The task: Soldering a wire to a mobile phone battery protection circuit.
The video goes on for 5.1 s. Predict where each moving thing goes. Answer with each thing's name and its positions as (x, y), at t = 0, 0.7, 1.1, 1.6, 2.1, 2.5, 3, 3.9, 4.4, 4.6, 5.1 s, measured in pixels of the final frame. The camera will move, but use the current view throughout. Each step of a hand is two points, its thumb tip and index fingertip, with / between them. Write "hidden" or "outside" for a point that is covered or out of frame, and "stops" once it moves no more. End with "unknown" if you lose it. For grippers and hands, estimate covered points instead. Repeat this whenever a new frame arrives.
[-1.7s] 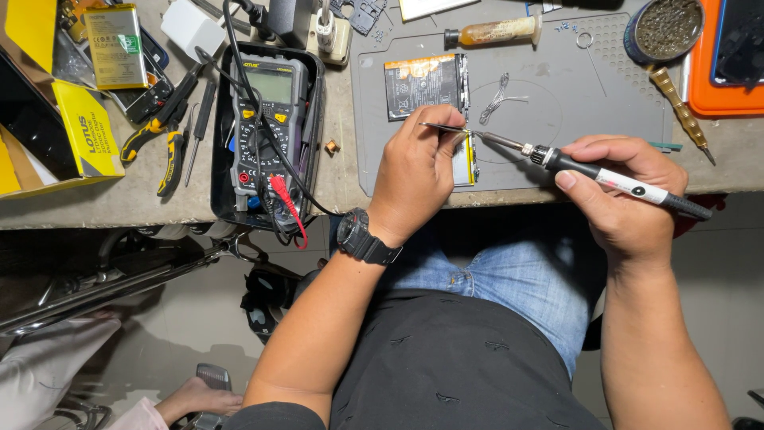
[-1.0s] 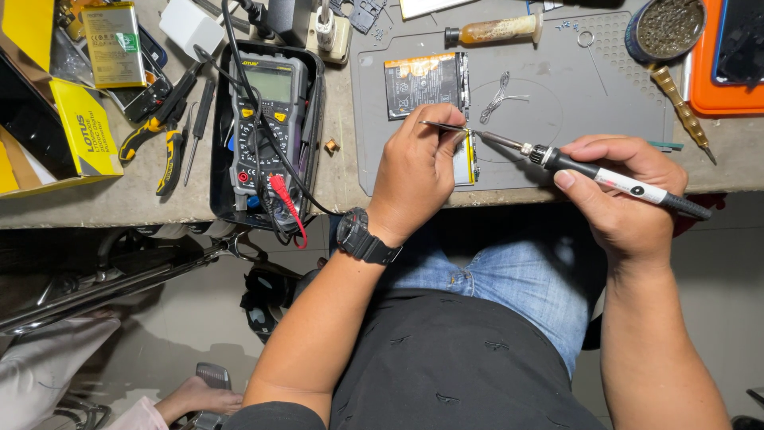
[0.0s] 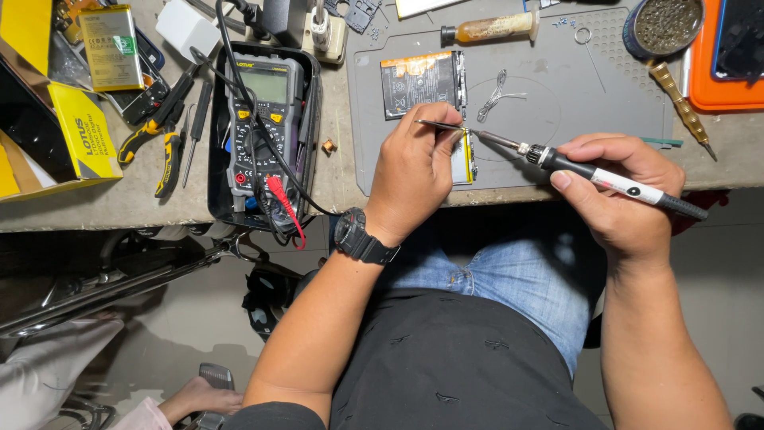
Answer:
black and white soldering iron: (589, 173) (589, 174) (595, 172) (597, 170) (597, 170) (598, 169) (599, 168) outside outside outside outside
right hand: (555, 170)/(573, 158) (556, 171)/(573, 158) (562, 170)/(580, 154) (562, 169)/(582, 153) (562, 169)/(582, 152) (564, 168)/(583, 152) (567, 169)/(586, 152) outside outside outside outside

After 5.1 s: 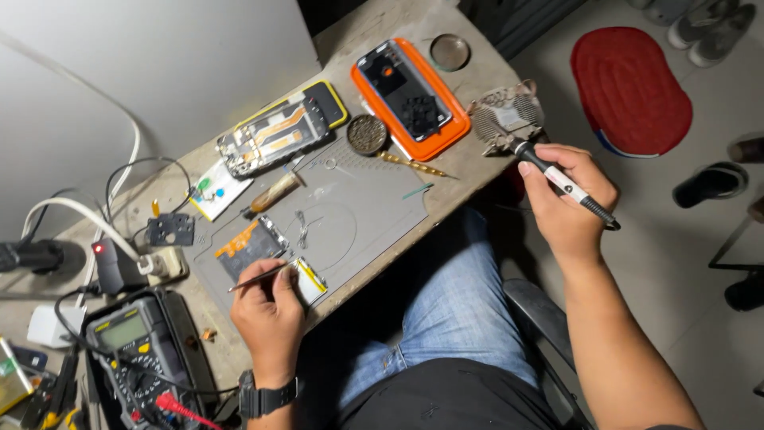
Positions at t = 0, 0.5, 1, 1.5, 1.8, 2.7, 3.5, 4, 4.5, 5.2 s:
black and white soldering iron: (547, 168) (575, 156) (575, 139) (568, 157) (509, 160) (412, 132) (444, 162) (424, 187) (400, 225) (380, 265)
right hand: (529, 162)/(540, 152) (565, 139)/(567, 149) (569, 118)/(572, 135) (558, 139)/(565, 146) (492, 145)/(498, 151) (388, 125)/(402, 126) (444, 141)/(446, 149) (424, 176)/(433, 180) (390, 228)/(389, 213) (365, 263)/(369, 256)

